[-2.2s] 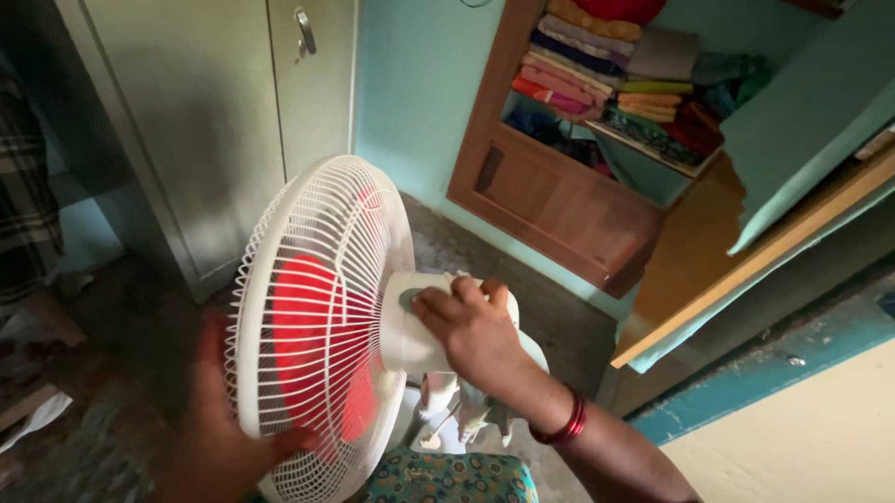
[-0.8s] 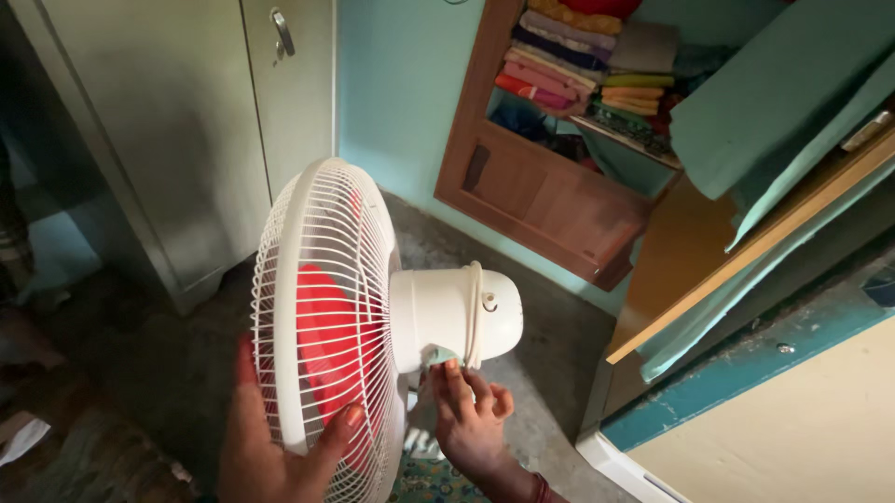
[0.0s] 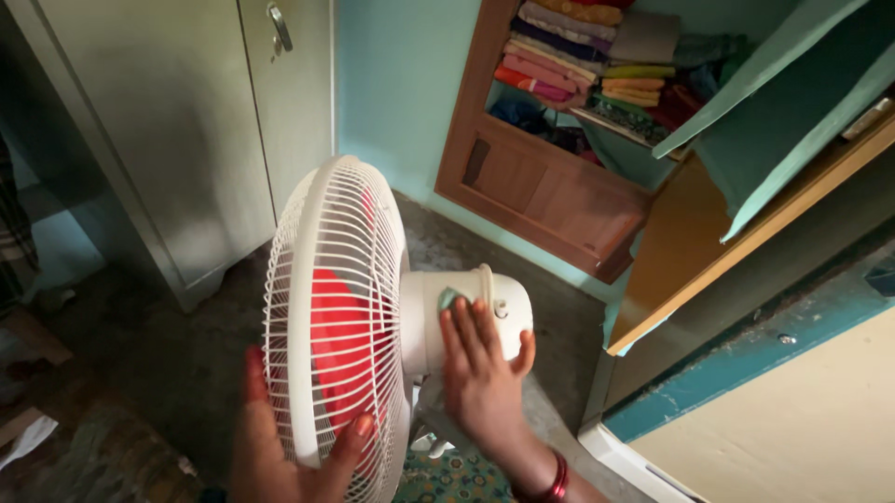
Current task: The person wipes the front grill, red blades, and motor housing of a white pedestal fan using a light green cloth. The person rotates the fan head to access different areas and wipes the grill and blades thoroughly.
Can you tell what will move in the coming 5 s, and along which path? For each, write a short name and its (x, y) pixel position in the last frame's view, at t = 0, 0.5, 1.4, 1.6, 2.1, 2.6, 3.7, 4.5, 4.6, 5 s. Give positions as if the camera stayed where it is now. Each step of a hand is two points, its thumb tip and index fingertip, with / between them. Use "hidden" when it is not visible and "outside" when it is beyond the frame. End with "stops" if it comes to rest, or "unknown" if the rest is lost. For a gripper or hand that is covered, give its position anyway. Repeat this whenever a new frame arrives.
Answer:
light green cloth: (436, 398) (453, 411) (436, 409) (439, 418) (451, 384) (429, 429) (415, 413) (444, 412) (448, 401) (431, 360)
left hand: (359, 424)/(256, 354) (370, 420)/(266, 349) (359, 417)/(254, 349) (361, 416)/(258, 340) (353, 407)/(277, 329) (336, 401)/(249, 327) (338, 393)/(250, 336) (339, 389)/(250, 338) (342, 390)/(256, 331) (329, 389)/(250, 341)
right hand: (449, 356)/(451, 316) (429, 332)/(434, 287) (449, 400)/(432, 370) (446, 377)/(430, 346) (451, 284)/(459, 260) (426, 381)/(411, 353) (412, 384)/(412, 347) (421, 346)/(407, 306) (416, 307)/(407, 277) (425, 255)/(430, 255)

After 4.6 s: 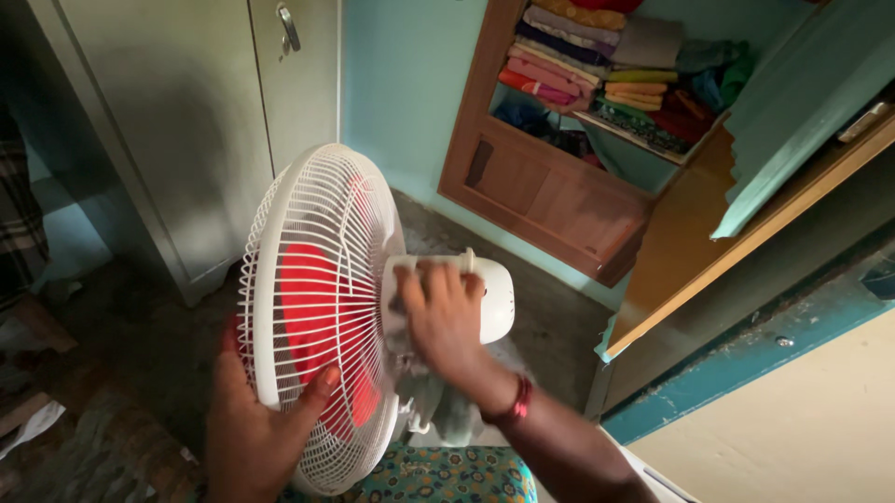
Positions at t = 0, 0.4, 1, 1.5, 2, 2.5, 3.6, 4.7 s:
light green cloth: (438, 387) (423, 348) (421, 392) (424, 386) (427, 402) (426, 419) (384, 421) (314, 375)
left hand: (331, 370)/(250, 313) (319, 370)/(244, 323) (318, 374)/(239, 323) (317, 373)/(248, 314) (311, 367)/(238, 315) (318, 367)/(241, 315) (310, 374)/(241, 319) (303, 377)/(228, 316)
right hand: (408, 295)/(400, 266) (420, 246)/(425, 247) (409, 393)/(398, 362) (433, 299)/(429, 259) (416, 352)/(429, 306) (448, 402)/(427, 367) (389, 361)/(370, 327) (293, 375)/(268, 336)

